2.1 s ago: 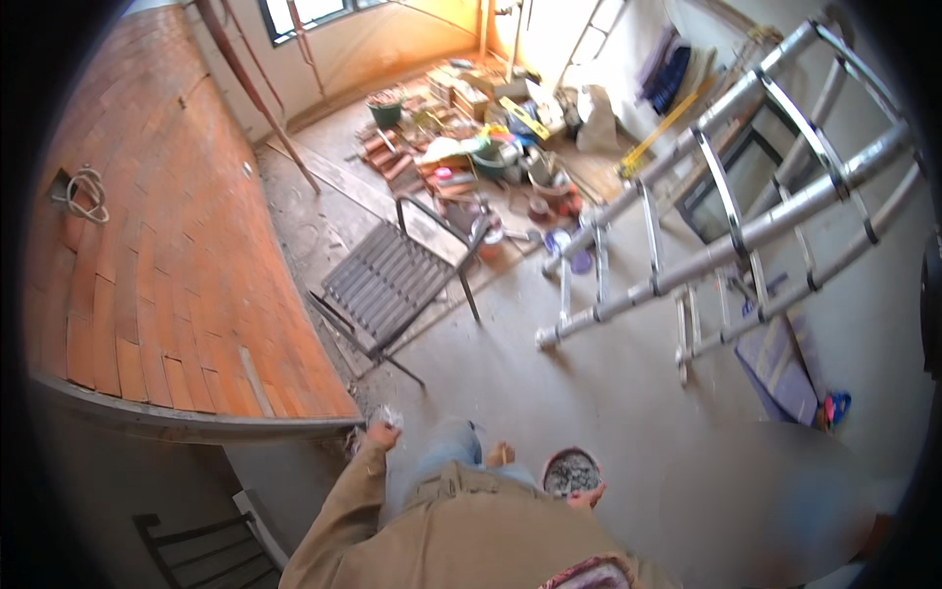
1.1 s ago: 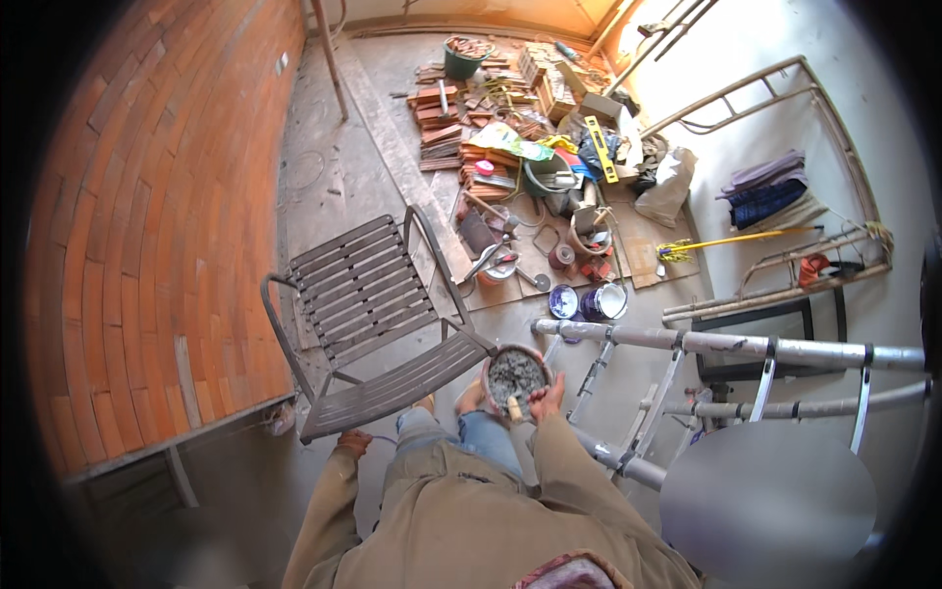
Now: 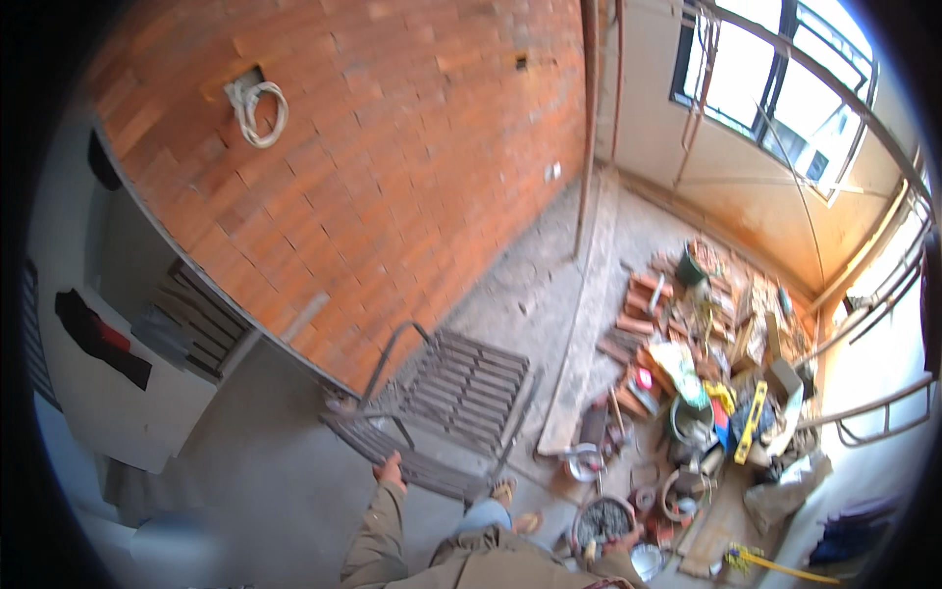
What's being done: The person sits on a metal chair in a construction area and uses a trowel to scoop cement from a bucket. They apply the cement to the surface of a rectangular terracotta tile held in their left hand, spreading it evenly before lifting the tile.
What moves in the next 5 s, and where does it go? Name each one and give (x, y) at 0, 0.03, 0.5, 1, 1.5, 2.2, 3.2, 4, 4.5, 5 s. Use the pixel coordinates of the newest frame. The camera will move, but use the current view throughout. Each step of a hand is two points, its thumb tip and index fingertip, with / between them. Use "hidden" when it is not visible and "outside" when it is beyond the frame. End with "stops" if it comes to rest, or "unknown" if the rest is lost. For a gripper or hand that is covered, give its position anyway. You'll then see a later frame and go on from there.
dark slatted metal chair: (445, 412) (443, 408) (446, 408) (460, 386) (475, 359) (470, 360) (503, 325) (517, 296) (501, 322) (496, 321)
pink cement bucket: (603, 524) (603, 524) (608, 525) (619, 511) (629, 493) (629, 483) (632, 494) (609, 509) (617, 513) (635, 492)
wooden-handled trowel: (592, 545) (592, 545) (600, 535) (609, 523) (617, 512) (623, 502) hidden hidden (602, 531) (621, 512)
left hand: (400, 451)/(387, 454) (400, 452)/(386, 455) (406, 462)/(399, 462) (408, 427)/(403, 426) (420, 358)/(414, 355) (419, 364)/(411, 362) (453, 326)/(446, 325) (476, 288)/(472, 287) (441, 323)/(438, 321) (449, 332)/(441, 343)
right hand: (648, 522)/(629, 523) (647, 518)/(628, 519) (650, 494)/(628, 500) (662, 515)/(637, 522) (675, 502)/(652, 509) (668, 485)/(649, 496) (669, 502)/(647, 508) (649, 540)/(623, 539) (662, 534)/(636, 537) (677, 503)/(655, 512)

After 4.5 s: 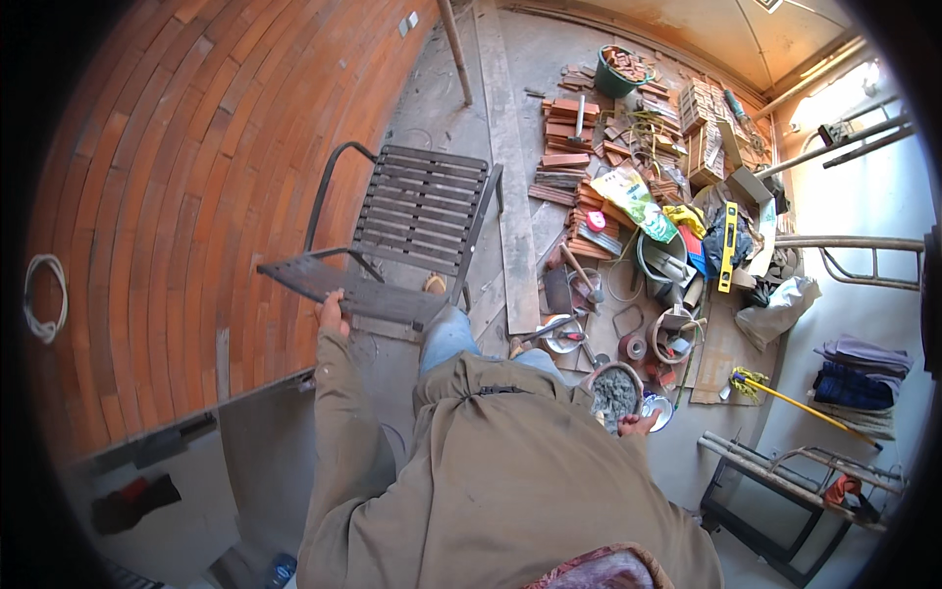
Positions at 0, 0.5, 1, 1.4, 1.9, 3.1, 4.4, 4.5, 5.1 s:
pink cement bucket: (612, 393) (625, 373) (619, 371) (620, 383) (626, 356) (555, 72) (515, 71) stops
wooden-handled trowel: (603, 417) (616, 396) (610, 396) (611, 401) hidden (579, 100) (528, 89) (530, 90) (536, 89)
left hand: (337, 293)/(335, 287) (351, 296)/(352, 307) (352, 305)/(353, 317) (346, 301)/(337, 314) (358, 249)/(339, 238) (421, 267)/(416, 270) (471, 172)/(465, 180) (470, 172)/(464, 179) (465, 121)/(460, 131)
right hand: (663, 408)/(638, 415) (671, 376)/(650, 389) (665, 379)/(645, 391) (663, 393)/(640, 401) (679, 378)/(655, 385) (595, 53)/(597, 74) (517, 82)/(527, 93) (519, 83)/(528, 93) (513, 103)/(518, 106)

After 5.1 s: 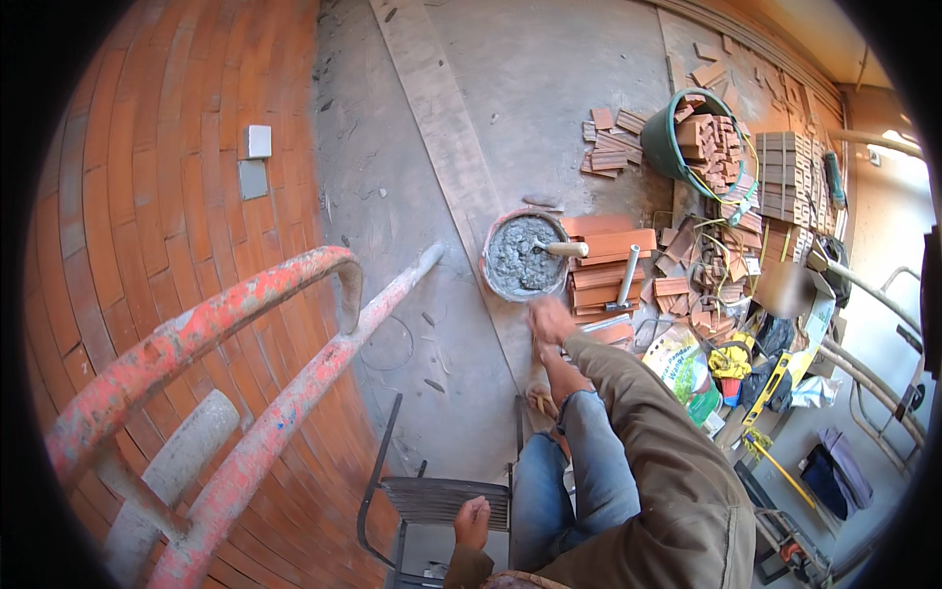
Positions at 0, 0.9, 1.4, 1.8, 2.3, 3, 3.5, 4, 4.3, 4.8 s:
wooden-handled trowel: (556, 247) (530, 266) (529, 261) (535, 257) (531, 261) (531, 264) (534, 264) (532, 277) (533, 276) (524, 268)
left hand: (486, 505)/(482, 499) (470, 430)/(449, 402) (476, 429)/(456, 405) (489, 425)/(467, 404) stops
right hand: (524, 315)/(532, 311) (532, 289)/(540, 295) (544, 286)/(547, 278) (541, 275)/(550, 269) (530, 266)/(538, 273) (537, 278)/(538, 270) (536, 275)/(540, 265) (537, 293)/(541, 281) (542, 294)/(550, 290) (529, 281)/(532, 273)

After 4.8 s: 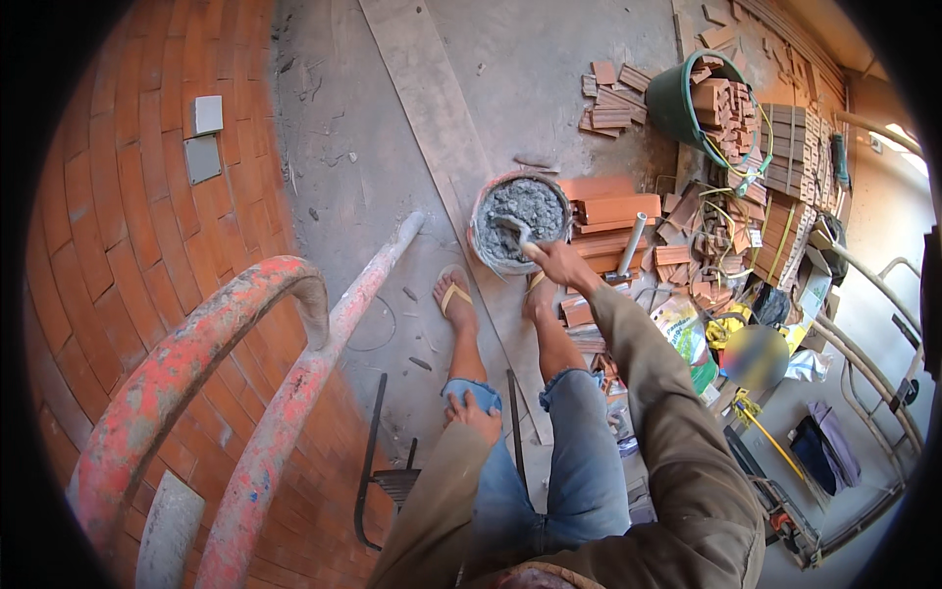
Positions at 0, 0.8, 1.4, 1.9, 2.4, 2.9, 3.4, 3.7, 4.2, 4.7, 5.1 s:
wooden-handled trowel: (524, 237) (532, 240) (529, 234) (547, 248) (534, 217) (531, 222) (534, 230) (542, 252) (529, 247) stops
right hand: (531, 253)/(533, 243) (539, 267)/(542, 245) (542, 258)/(538, 239) (560, 275)/(568, 262) (535, 240)/(539, 231) (534, 235)/(539, 228) (533, 242)/(540, 242) (557, 287)/(560, 268) (538, 263)/(543, 265) (524, 256)/(524, 263) (529, 271)/(531, 257)

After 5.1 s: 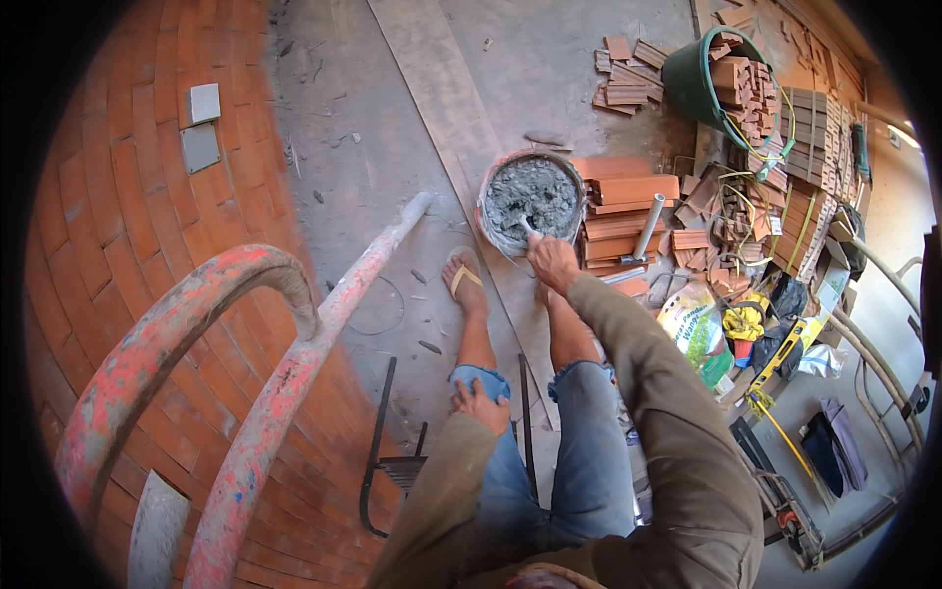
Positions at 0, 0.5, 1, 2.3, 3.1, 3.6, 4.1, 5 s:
wooden-handled trowel: (527, 227) (529, 212) (533, 234) (528, 212) (578, 234) (574, 246) (563, 243) (514, 215)
left hand: (499, 401)/(472, 379) (498, 404)/(472, 383) (498, 402)/(472, 380) (502, 401)/(477, 378) (517, 237)/(534, 246) (556, 227)/(540, 239) (532, 184)/(532, 179) (494, 407)/(468, 386)
right hand: (531, 254)/(533, 240) (541, 245)/(542, 225) (548, 263)/(549, 243) (530, 236)/(532, 223) (588, 261)/(594, 239) (589, 279)/(589, 251) (567, 289)/(576, 254) (529, 247)/(523, 230)

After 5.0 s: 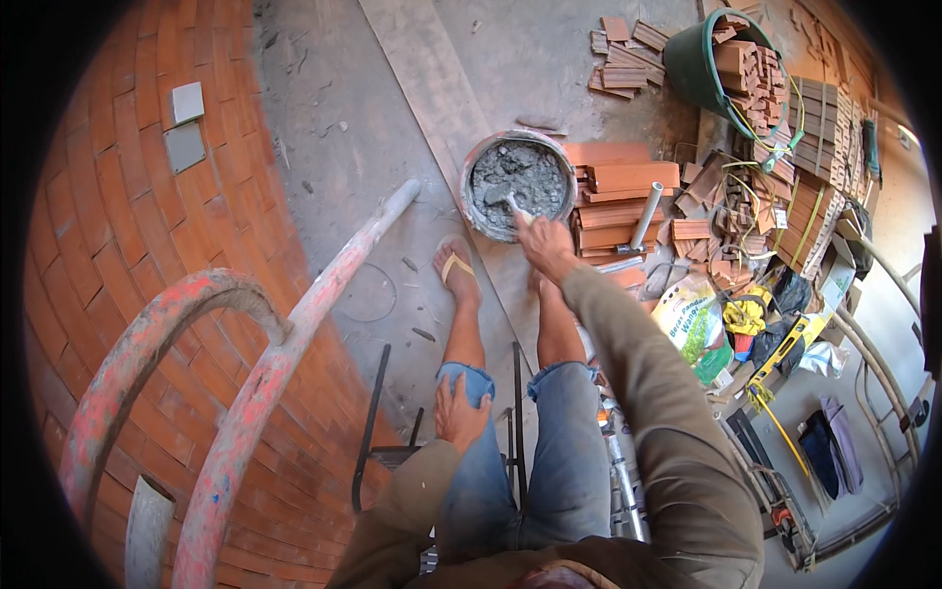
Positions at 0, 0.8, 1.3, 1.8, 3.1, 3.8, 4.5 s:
wooden-handled trowel: (511, 203) (531, 208) (517, 185) (535, 209) (523, 187) (534, 209) (521, 192)
right hand: (526, 236)/(520, 219) (532, 223)/(535, 216) (522, 210)/(524, 200) (538, 242)/(539, 222) (541, 212)/(543, 201) (535, 226)/(539, 218) (525, 211)/(524, 200)

